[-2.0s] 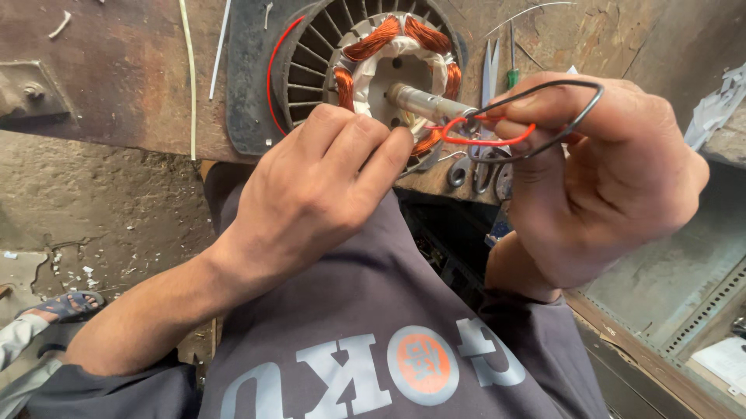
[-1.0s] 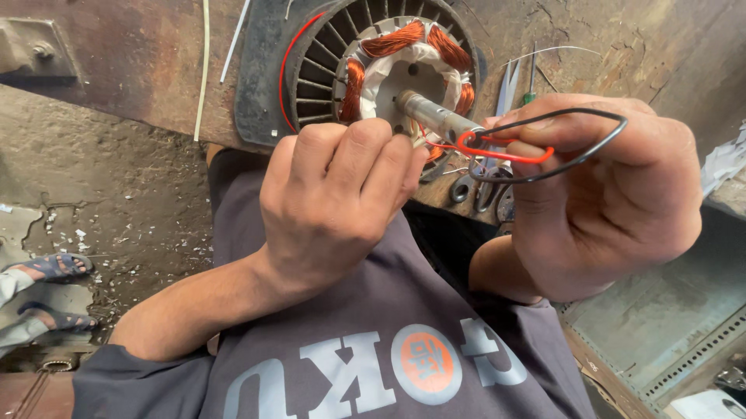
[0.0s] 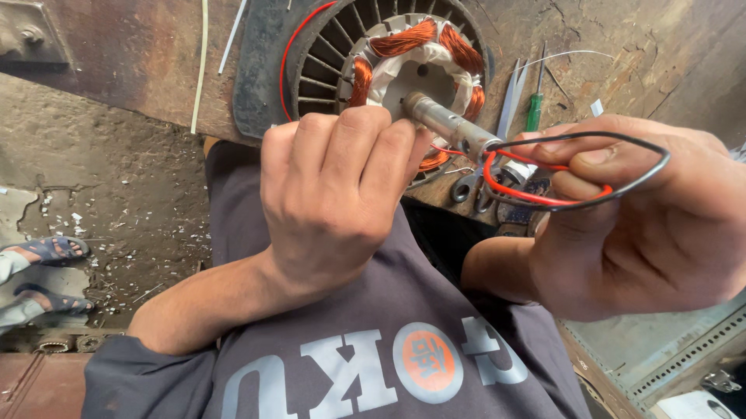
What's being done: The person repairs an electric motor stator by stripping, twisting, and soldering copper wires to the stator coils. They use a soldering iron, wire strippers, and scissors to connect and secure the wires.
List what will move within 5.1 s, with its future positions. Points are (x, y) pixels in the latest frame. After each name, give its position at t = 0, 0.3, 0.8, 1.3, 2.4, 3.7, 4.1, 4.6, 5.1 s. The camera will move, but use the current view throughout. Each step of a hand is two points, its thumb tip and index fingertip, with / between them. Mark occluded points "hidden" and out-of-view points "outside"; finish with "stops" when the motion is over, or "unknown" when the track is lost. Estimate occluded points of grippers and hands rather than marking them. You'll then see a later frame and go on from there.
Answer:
copper-wound stator with shaft and leads: (415, 102) (416, 103) (420, 93) (423, 90) (419, 95) (445, 86) (445, 80) (445, 90) (444, 89)
left hand: (425, 134)/(396, 125) (379, 195)/(356, 138) (370, 136)/(385, 118) (407, 105)/(386, 134) (394, 154)/(400, 107) (390, 154)/(424, 129) (399, 164)/(422, 116) (409, 142)/(432, 99) (401, 123)/(436, 88)
right hand: (546, 183)/(591, 156) (524, 202)/(586, 164) (501, 210)/(585, 158) (491, 209)/(589, 155) (537, 238)/(569, 171) (549, 181)/(614, 136) (579, 175)/(594, 158) (426, 160)/(447, 128) (434, 156)/(456, 130)

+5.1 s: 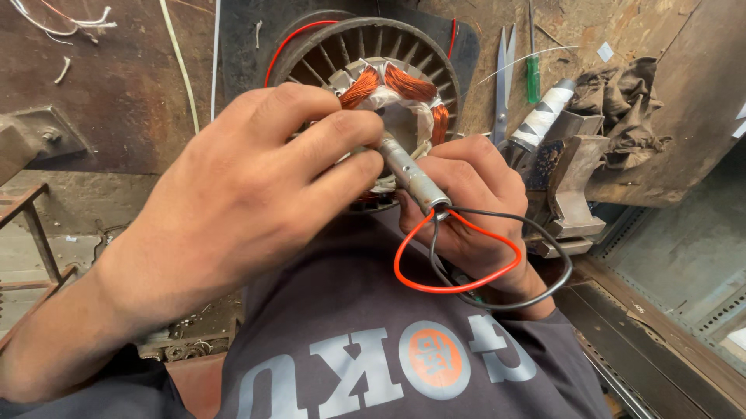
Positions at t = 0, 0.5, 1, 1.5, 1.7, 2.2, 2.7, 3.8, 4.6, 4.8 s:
copper-wound stator with shaft and leads: (384, 136) (380, 128) (383, 129) (377, 135) (378, 140) (378, 148) (381, 138) (377, 139) (376, 138) (370, 144)
left hand: (340, 191)/(364, 152) (332, 188)/(358, 167) (342, 179)/(363, 154) (352, 205)/(365, 169) (354, 227)/(369, 178) (354, 214)/(362, 169) (347, 203)/(364, 170) (324, 199)/(360, 168) (371, 210)/(375, 178) (363, 207)/(366, 182)
right hand: (400, 189)/(410, 166) (398, 194)/(392, 164) (406, 194)/(392, 178) (399, 207)/(392, 186) (399, 216)/(392, 193) (407, 227)/(398, 199) (408, 223)/(397, 187) (405, 216)/(396, 189) (388, 202)/(394, 193) (430, 198)/(465, 169)

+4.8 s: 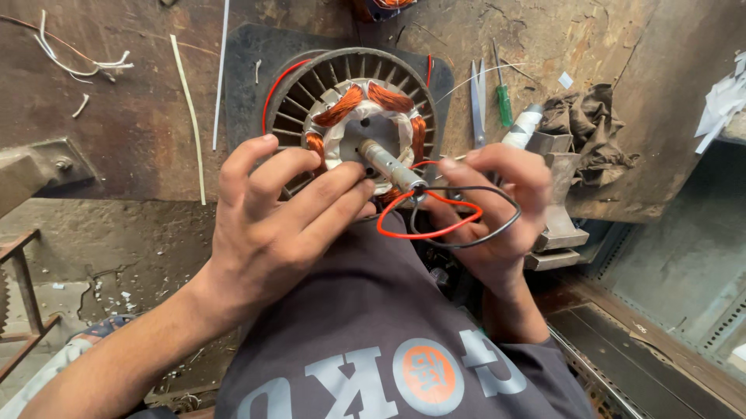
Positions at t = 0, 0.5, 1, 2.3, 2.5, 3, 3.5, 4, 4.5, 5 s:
copper-wound stator with shaft and leads: (366, 144) (359, 147) (370, 157) (366, 146) (368, 154) (376, 159) (377, 163) (364, 157) (366, 158) (383, 158)
left hand: (362, 201)/(364, 178) (374, 219)/(273, 132) (388, 222)/(330, 122) (370, 217)/(371, 187) (385, 205)/(387, 172) (396, 204)/(388, 168) (388, 194)/(386, 170) (368, 184)/(370, 153) (353, 190)/(365, 153) (357, 272)/(355, 256)
right hand: (421, 193)/(449, 162) (388, 198)/(416, 125) (408, 208)/(443, 160) (430, 202)/(439, 183) (413, 194)/(422, 170) (408, 196)/(426, 168) (410, 197)/(420, 170) (393, 186)/(399, 160) (395, 196)/(403, 168) (462, 182)/(469, 160)

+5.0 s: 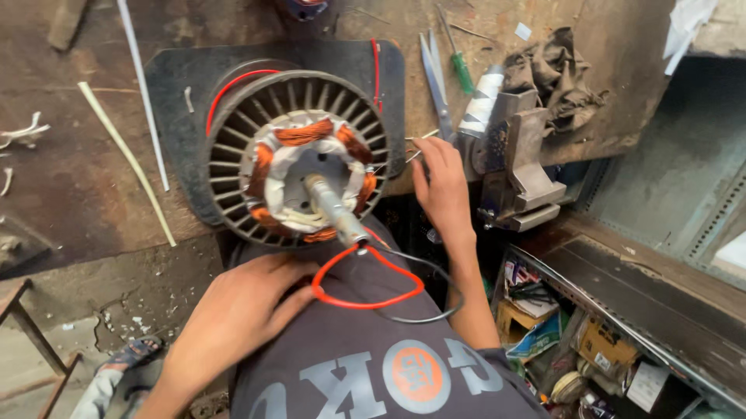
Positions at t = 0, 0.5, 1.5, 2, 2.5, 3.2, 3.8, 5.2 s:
large metal scissors: (444, 114) (462, 112) (534, 142) (580, 139) (612, 127) (527, 155) (520, 149) (416, 115)
thin white wire scrap: (414, 155) (414, 155) (414, 155) (439, 148) (429, 135) (397, 128) stops
left hand: (316, 291)/(313, 273) (418, 214)/(416, 197) (425, 137)/(433, 114) (450, 147)/(449, 144) (461, 140)/(451, 137) (388, 155)/(386, 143) (422, 270)/(425, 243) (417, 353)/(421, 349)
right hand: (415, 163)/(417, 140) (446, 159)/(473, 115) (522, 195)/(489, 144) (552, 193)/(530, 134) (557, 169)/(559, 125) (492, 211)/(511, 130) (470, 201)/(477, 150) (403, 302)/(391, 276)

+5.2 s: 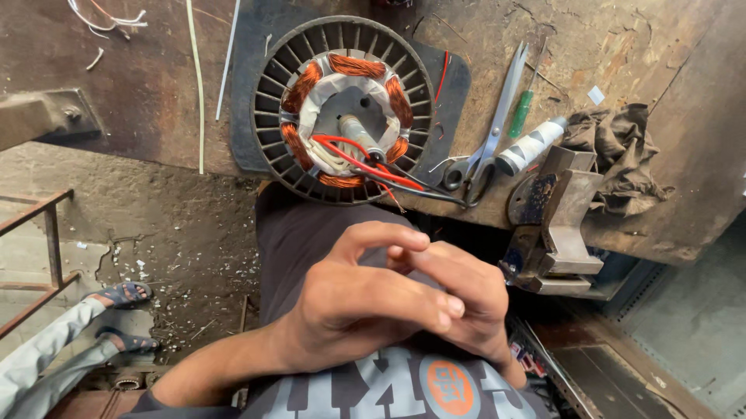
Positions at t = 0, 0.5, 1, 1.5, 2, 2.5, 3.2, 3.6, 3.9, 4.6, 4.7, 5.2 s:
copper-wound stator with shaft and leads: (347, 122) (359, 139) (359, 139) (360, 136) (354, 129) stops
short cream insulation sleeve: hidden (410, 235) (446, 241) (467, 235) (476, 214) (473, 235) (499, 234) (464, 253) (484, 228) (484, 232) stops
left hand: (427, 327)/(437, 316) (327, 183)/(355, 161) (332, 171)/(356, 151) (339, 174)/(355, 154) (383, 216)/(408, 187) (410, 210)/(426, 182) (414, 207)/(415, 173) (401, 218)/(418, 187) (391, 216)/(423, 183) (414, 206)/(419, 185) (418, 205)/(420, 184) (417, 214)/(423, 185)
right hand: (421, 288)/(421, 255) (389, 216)/(400, 187) (414, 201)/(420, 190) (425, 205)/(433, 196) (438, 201)/(447, 193) (439, 214)/(442, 205) (469, 224)/(478, 204) (432, 205)/(452, 207) (436, 216)/(439, 212) (467, 225)/(466, 213) stops

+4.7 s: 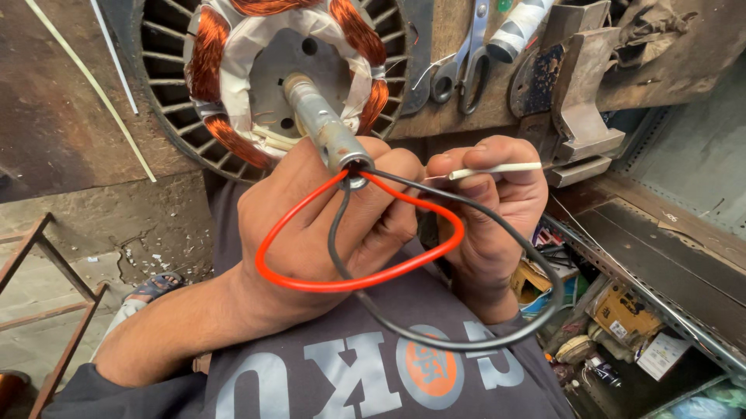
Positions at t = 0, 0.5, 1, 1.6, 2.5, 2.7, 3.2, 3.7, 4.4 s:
short cream insulation sleeve: (497, 170) (494, 172) (470, 183) (408, 198) (357, 191) (329, 180) (283, 175) (234, 127) (268, 122)
left hand: (412, 183)/(409, 159) (413, 194)/(412, 158) (368, 196)/(370, 160) (299, 196)/(307, 163) (302, 197)/(313, 169) (278, 208)/(290, 172) (309, 250)/(338, 217) (294, 192)/(268, 150) (327, 207)/(321, 159)
right hand: (480, 181)/(476, 165) (477, 180)/(474, 164) (437, 186)/(451, 175) (376, 193)/(382, 172) (391, 199)/(400, 184) (390, 208)/(394, 195) (376, 220)/(381, 195) (381, 97)/(386, 41) (399, 178)/(391, 159)

